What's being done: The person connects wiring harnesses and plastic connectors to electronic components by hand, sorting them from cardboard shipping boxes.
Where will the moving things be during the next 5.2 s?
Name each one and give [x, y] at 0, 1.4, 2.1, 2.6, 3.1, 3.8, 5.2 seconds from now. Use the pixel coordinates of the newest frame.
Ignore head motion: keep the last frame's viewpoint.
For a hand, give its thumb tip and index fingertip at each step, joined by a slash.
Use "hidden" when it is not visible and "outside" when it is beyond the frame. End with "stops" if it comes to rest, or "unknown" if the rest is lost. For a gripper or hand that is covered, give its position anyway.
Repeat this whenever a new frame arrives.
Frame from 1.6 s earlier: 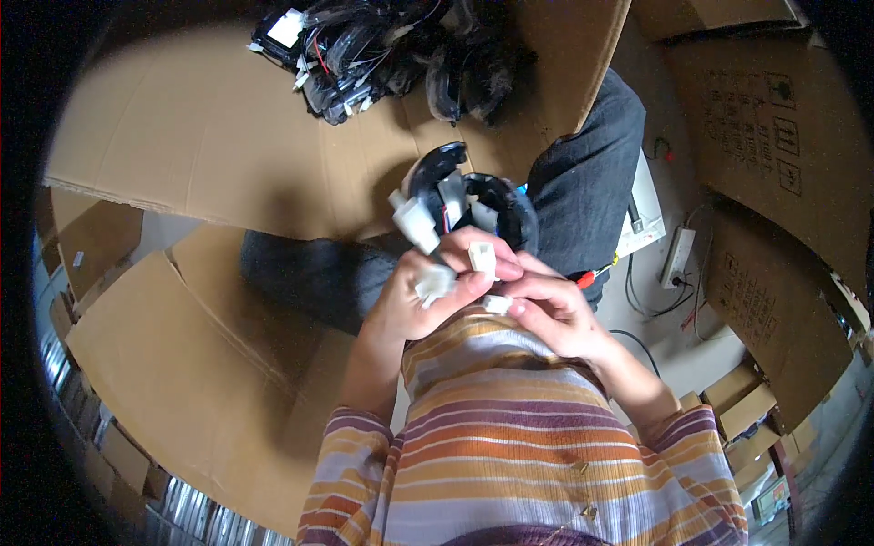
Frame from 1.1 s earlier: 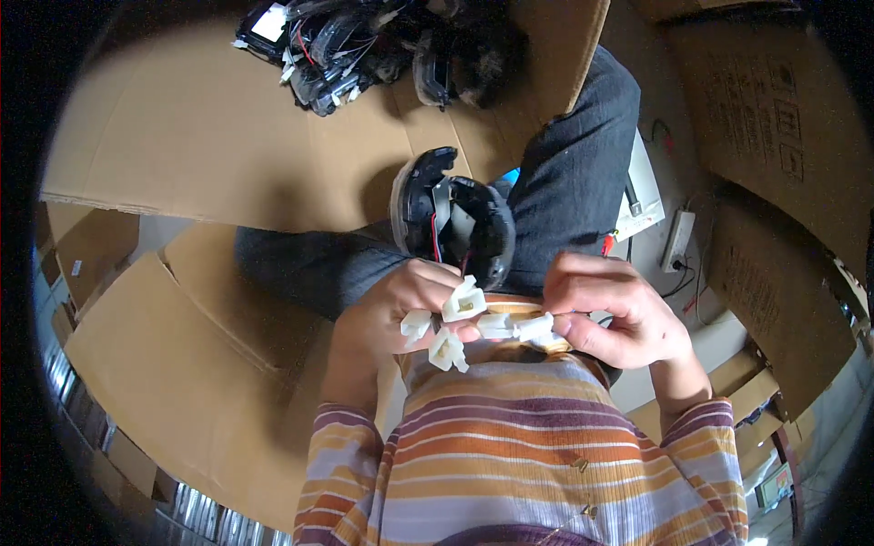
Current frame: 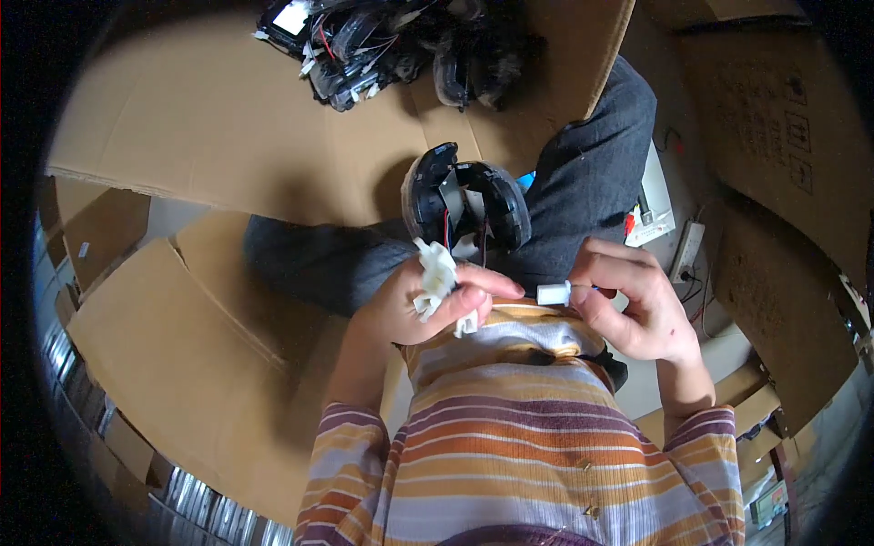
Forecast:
white test connector with wires: [553, 293] [561, 300] [595, 321] [571, 316] [592, 256] [582, 231] [531, 299]
pair of black wired lamps: [464, 205] [444, 201] [138, 458] [222, 529] hidden hidden hidden
black lamp with wiring harness: [453, 71] [453, 71] [453, 71] [453, 71] [455, 75] [414, 75] [444, 223]
left hand: [486, 292]/[507, 295] [480, 311]/[510, 263] [165, 524]/[150, 510] [91, 402]/[73, 377] [481, 65]/[476, 60] [450, 65]/[437, 54] [457, 252]/[477, 243]
right hand: [580, 300]/[578, 298] [594, 304]/[591, 299] [615, 329]/[611, 325] [596, 323]/[592, 318] [614, 264]/[609, 266] [604, 239]/[600, 240] [555, 308]/[553, 304]

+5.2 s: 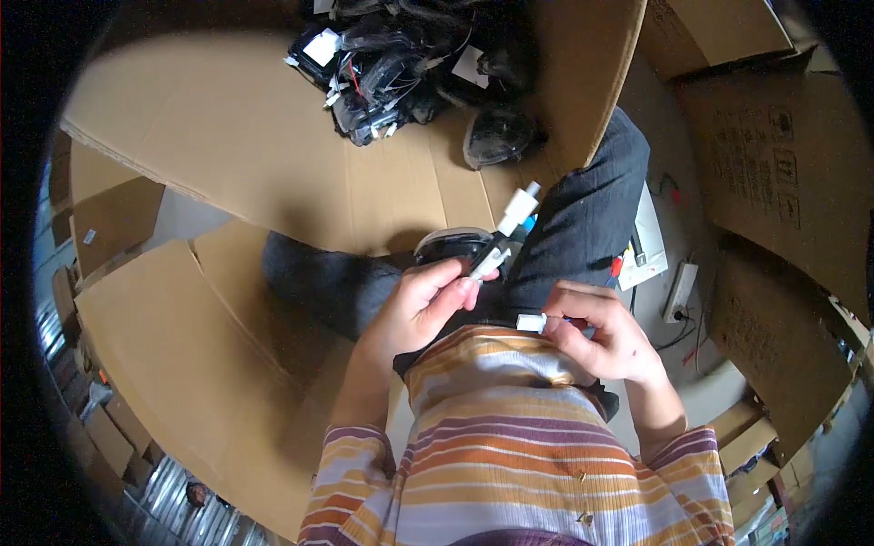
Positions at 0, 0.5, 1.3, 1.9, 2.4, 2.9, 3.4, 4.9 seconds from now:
white test connector with wires: [531, 322] [541, 332] [567, 318] [583, 309] [561, 296] [545, 321] [550, 330] [587, 268]
black lamp with wiring harness: [457, 254] [467, 264] [453, 239] [455, 251] [416, 242] [426, 250] [459, 245] [427, 137]
left hand: [467, 280]/[485, 274] [451, 321]/[454, 350] [467, 302]/[489, 284] [489, 310]/[490, 294] [473, 293]/[480, 285] [446, 302]/[450, 301] [466, 310]/[465, 314] [517, 129]/[508, 119]
right hand: [552, 330]/[550, 327] [563, 338]/[560, 332] [591, 327]/[591, 324] [597, 315]/[598, 319] [575, 313]/[569, 305] [571, 325]/[569, 313] [575, 332]/[577, 319] [606, 274]/[609, 269]

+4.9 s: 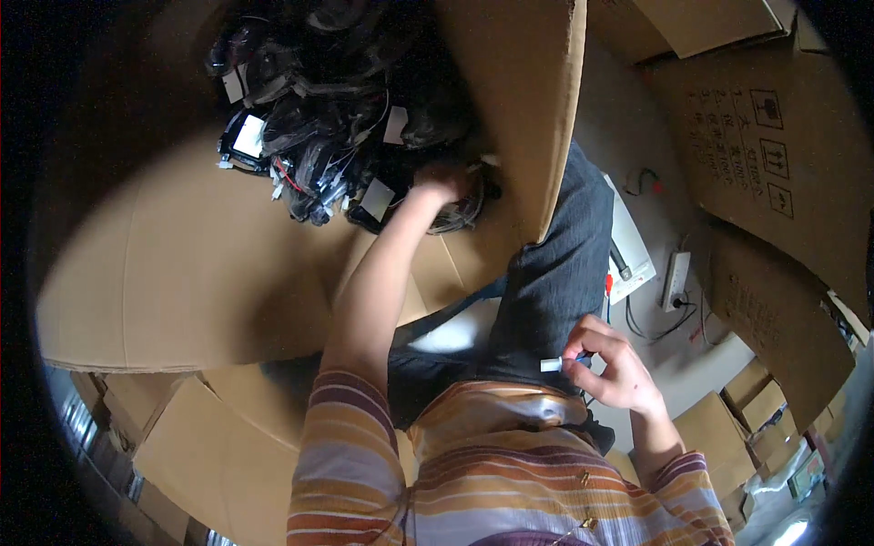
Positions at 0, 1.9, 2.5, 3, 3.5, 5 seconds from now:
white test connector with wires: [550, 364] [503, 393] [473, 433] [490, 412] [493, 402] [527, 416]
black lamp with wiring harness: [382, 202] [389, 295] [379, 348] [398, 335] [405, 327] [396, 364]
black lamp with wiring harness: [457, 202] [406, 260] [420, 305] [442, 347] stops
left hand: [473, 175]/[462, 160] [383, 287]/[386, 266] [448, 379]/[451, 358] [448, 387]/[460, 361] [450, 382]/[463, 358] [442, 394]/[441, 388]
right hand: [570, 367]/[572, 362] [525, 393]/[525, 385] [497, 437]/[500, 431] [512, 419]/[520, 414] [515, 408]/[521, 403] [546, 420]/[551, 417]

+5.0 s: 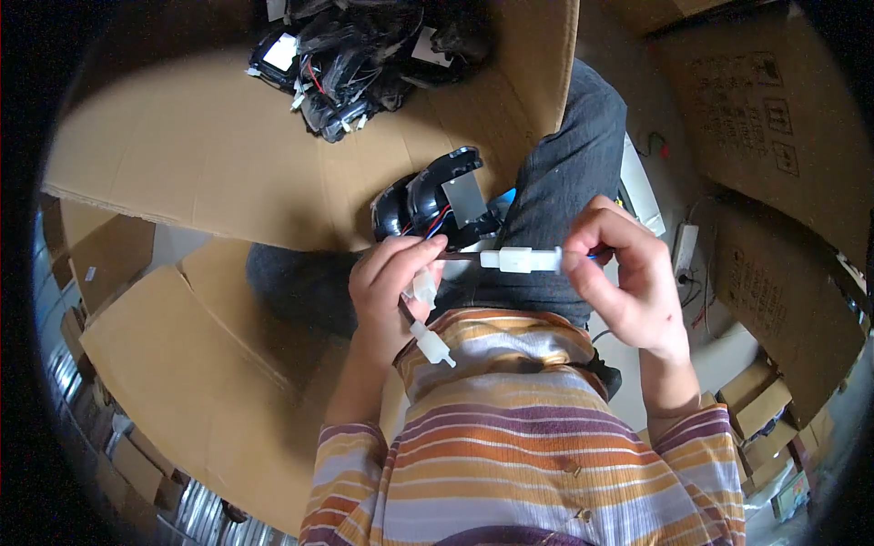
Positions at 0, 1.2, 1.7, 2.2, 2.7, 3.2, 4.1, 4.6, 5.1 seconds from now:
white test connector with wires: [545, 259] [649, 282] [596, 333] [580, 321] [562, 285] [559, 251] [555, 251] [554, 250] [557, 244]
black lamp with wiring harness: [396, 209] [459, 319] hidden hidden hidden hidden hidden hidden hidden
black lamp with wiring harness: [453, 195] [475, 271] hidden hidden hidden hidden hidden hidden hidden
left hand: [442, 261]/[442, 239] [442, 286]/[456, 245] unknown
right hand: [567, 265]/[573, 263] [663, 290]/[669, 289] [619, 332]/[623, 328] [601, 320]/[605, 316] [584, 284]/[583, 279] [576, 253]/[578, 249] stops

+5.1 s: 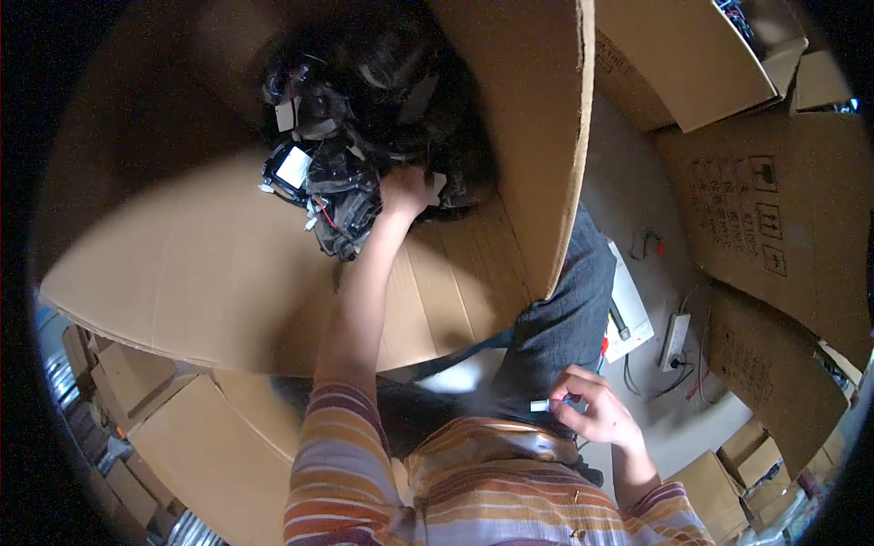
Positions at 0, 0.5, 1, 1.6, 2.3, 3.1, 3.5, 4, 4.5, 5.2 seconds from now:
white test connector with wires: [539, 405] [538, 418] [529, 434] [519, 426] [518, 414] [506, 427] [503, 441] [503, 445] [530, 438] [520, 465]
black lamp with wiring harness: [417, 157] [394, 201] [409, 252] [389, 264] [390, 264] [418, 315] [464, 384] [453, 395] [441, 375] [462, 403]
left hand: [437, 178]/[423, 174] [397, 270]/[391, 266] [415, 290]/[419, 286] [428, 290]/[428, 281] [419, 310]/[420, 304] [441, 325]/[451, 315] [456, 429]/[457, 437] [471, 452]/[467, 454] [458, 418]/[465, 408] [445, 453]/[451, 454]
right hand: [556, 408]/[557, 404] [555, 419]/[558, 414] [546, 435]/[549, 430] [539, 427]/[538, 422] [538, 416]/[537, 411] [525, 428]/[526, 423] [520, 442]/[522, 437] [521, 447]/[526, 440] [548, 444]/[549, 441] [534, 474]/[533, 469]

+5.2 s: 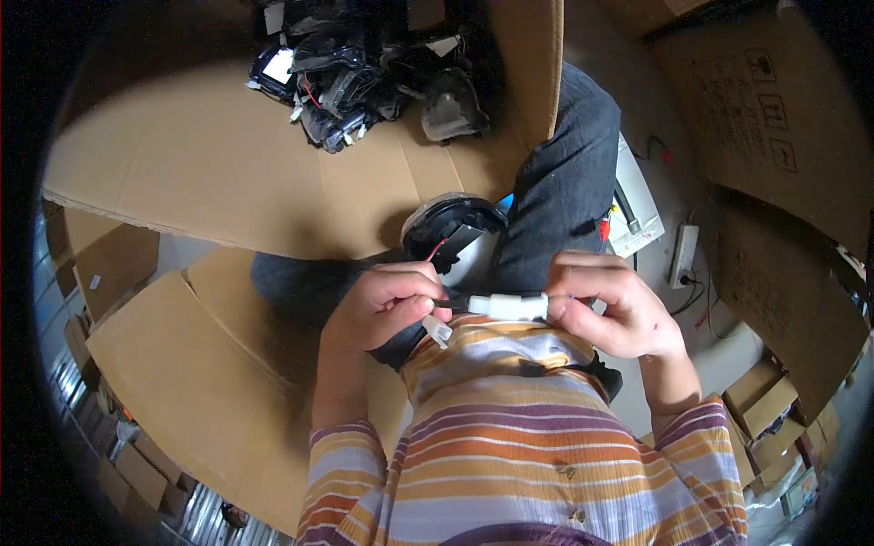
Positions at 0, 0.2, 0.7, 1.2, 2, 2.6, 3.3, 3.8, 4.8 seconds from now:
white test connector with wires: [534, 307] [534, 295] [574, 288] [537, 319] [575, 248] [553, 236] [541, 245] [516, 285] [493, 271]
black lamp with wiring harness: [453, 229] [438, 222] [371, 243] [166, 489] hidden hidden hidden hidden hidden
black lamp with wiring harness: [453, 105] [453, 105] [453, 105] [453, 105] [414, 110] [400, 132] [383, 172] [450, 216] [416, 228]
left hand: [432, 302]/[440, 308] [445, 307]/[450, 308] [251, 377]/[262, 354] [136, 497]/[127, 492] [414, 146]/[413, 125] [423, 107]/[420, 101] [400, 162]/[397, 163] [449, 218]/[461, 188] [457, 264]/[463, 207]
right hand: [555, 319]/[553, 316] [556, 303]/[554, 300] [588, 300]/[587, 304] [560, 323]/[559, 318] [593, 255]/[590, 259] [571, 238]/[572, 246] [563, 249]/[562, 253] [540, 291]/[540, 290] [515, 282]/[522, 278]

